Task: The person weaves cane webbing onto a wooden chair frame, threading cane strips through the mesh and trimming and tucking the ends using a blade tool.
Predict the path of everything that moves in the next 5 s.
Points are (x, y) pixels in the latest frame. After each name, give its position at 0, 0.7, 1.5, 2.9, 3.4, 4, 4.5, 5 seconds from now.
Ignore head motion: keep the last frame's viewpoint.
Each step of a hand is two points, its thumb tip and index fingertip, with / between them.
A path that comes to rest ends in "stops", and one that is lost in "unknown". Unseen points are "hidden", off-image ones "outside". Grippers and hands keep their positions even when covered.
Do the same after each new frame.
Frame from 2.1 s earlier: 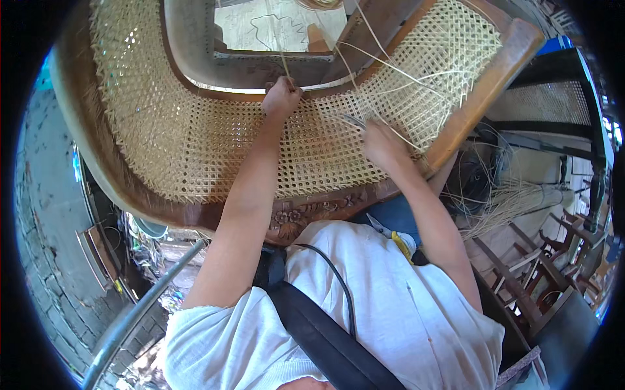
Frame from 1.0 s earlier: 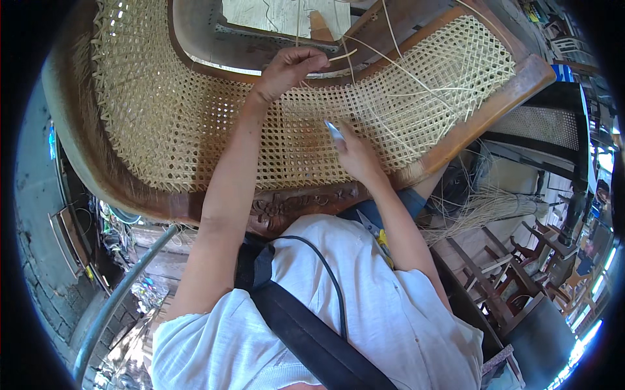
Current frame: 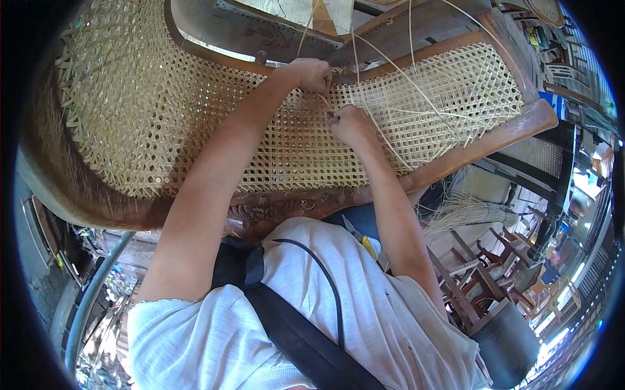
small metal blade tool: (332, 117) (332, 100) (343, 128) (378, 118) (346, 133) (347, 126) (340, 109) (371, 125)
thin cane strip: (324, 99) (322, 96) (332, 109) (361, 115) (339, 116) (341, 116) (330, 113) (338, 116)
left hand: (323, 93)/(322, 87) (319, 81)/(319, 83) (333, 102)/(325, 100) (350, 118)/(345, 109) (339, 109)/(334, 109) (338, 107)/(337, 105) (330, 118)/(333, 113) (358, 124)/(359, 122)
right hand: (333, 124)/(341, 117) (331, 118)/(340, 109) (348, 132)/(352, 126) (374, 130)/(374, 124) (354, 141)/(357, 137) (346, 132)/(349, 133) (341, 124)/(351, 114) (365, 127)/(380, 113)

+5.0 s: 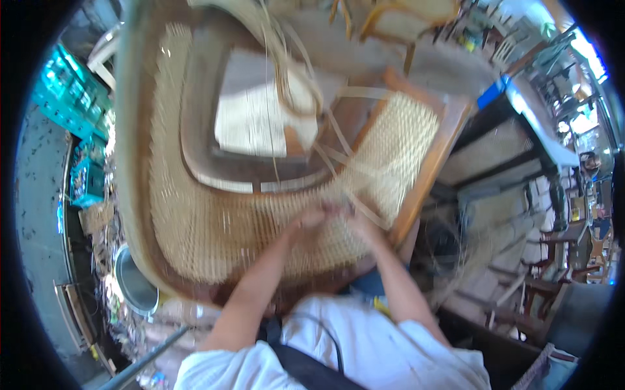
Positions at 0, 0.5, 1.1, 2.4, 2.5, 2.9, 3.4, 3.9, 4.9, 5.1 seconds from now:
small metal blade tool: (349, 210) (337, 224) (337, 223) (331, 217) (338, 220) (366, 224) (353, 232) (343, 223) (365, 212) (362, 205)
thin cane strip: (325, 213) (332, 213) (329, 217) (308, 208) (310, 208) (322, 209) (339, 209) (337, 211) (349, 216) (357, 217)
left hand: (339, 213)/(341, 211) (328, 212)/(328, 212) (323, 215)/(325, 213) (305, 205)/(301, 203) (305, 205)/(301, 203) (325, 219)/(328, 210) (334, 209)/(334, 206) (333, 209)/(331, 205) (344, 221)/(345, 214) (351, 217)/(351, 218)
right hand: (344, 213)/(352, 197) (343, 228)/(346, 227) (343, 232)/(344, 228) (341, 226)/(342, 222) (349, 230)/(350, 227) (376, 237)/(379, 235) (363, 241)/(363, 234) (350, 228)/(352, 226) (364, 224)/(366, 213) (364, 218)/(365, 210)

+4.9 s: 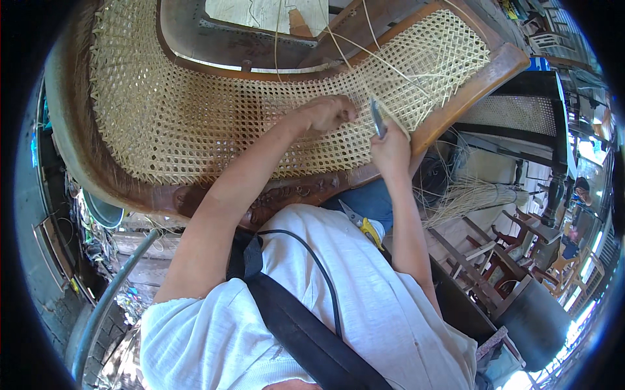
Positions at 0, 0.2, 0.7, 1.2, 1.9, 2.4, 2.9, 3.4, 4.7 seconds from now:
small metal blade tool: (377, 119) (377, 110) (356, 133) (357, 129) (351, 109) (343, 110) (367, 127) (386, 133) (387, 139)
thin cane strip: (355, 119) (366, 121) (349, 117) (353, 120) (349, 121) (332, 120) (341, 123) (347, 127) (368, 125)
wooden armchair with cane webbing: (244, 88) (244, 88) (244, 88) (244, 88) (244, 88) (244, 88) (244, 88) (244, 88) (259, 70)
left hand: (348, 122)/(351, 115) (359, 120)/(358, 121) (350, 110)/(345, 110) (349, 114)/(350, 113) (343, 117)/(344, 113) (327, 116)/(332, 106) (329, 114)/(332, 111) (332, 120)/(332, 113) unknown
right hand: (372, 132)/(377, 120) (376, 125)/(378, 117) (365, 142)/(367, 141) (360, 134)/(359, 130) (362, 131)/(363, 117) (345, 122)/(350, 118) (378, 147)/(379, 138) stops

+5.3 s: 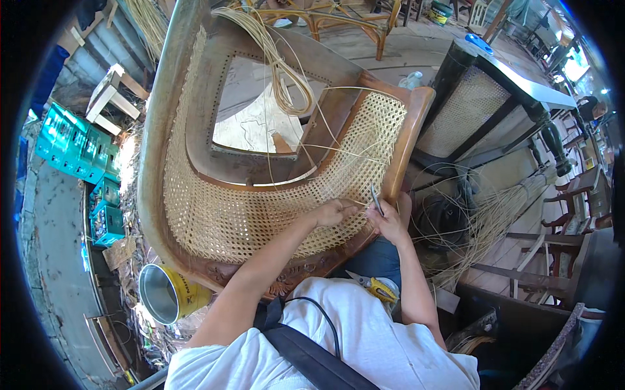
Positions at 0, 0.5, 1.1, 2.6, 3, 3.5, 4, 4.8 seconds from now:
small metal blade tool: (376, 202) (365, 203) (347, 211) (373, 203) (362, 201) (354, 216) (355, 211) (343, 210)
thin cane strip: (355, 203) (347, 192) (345, 203) (353, 211) (346, 204) (347, 204) (349, 203) (337, 210)
left hand: (356, 210)/(357, 208) (341, 197)/(342, 197) (339, 200)/(338, 199) (336, 213)/(340, 205) (353, 204)/(352, 208) (344, 201)/(338, 203) (343, 201)/(343, 199) (339, 212)/(342, 206)
right hand: (369, 212)/(371, 212) (366, 211)/(369, 212) (353, 216)/(356, 214) (376, 218)/(376, 202) (366, 212)/(368, 202) (362, 220)/(362, 220) (358, 215)/(360, 214) (356, 223)/(360, 215)

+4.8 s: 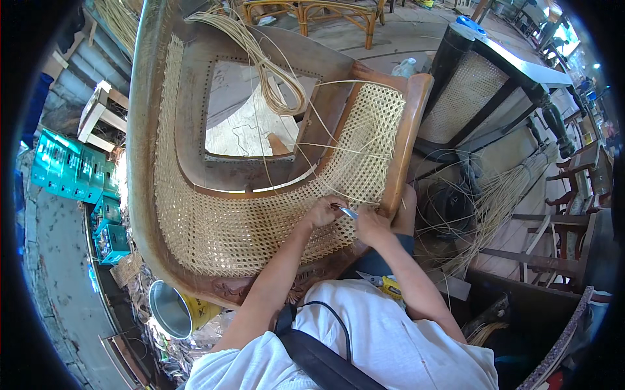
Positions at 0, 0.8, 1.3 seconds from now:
small metal blade tool: (348, 212) (372, 207) (359, 211)
thin cane strip: (341, 211) (363, 207) (355, 206)
left hand: (343, 213)/(345, 207) (363, 209)/(364, 209) (351, 206)/(351, 205)
right hand: (362, 224)/(365, 215) (377, 220)/(378, 211) (369, 220)/(367, 219)

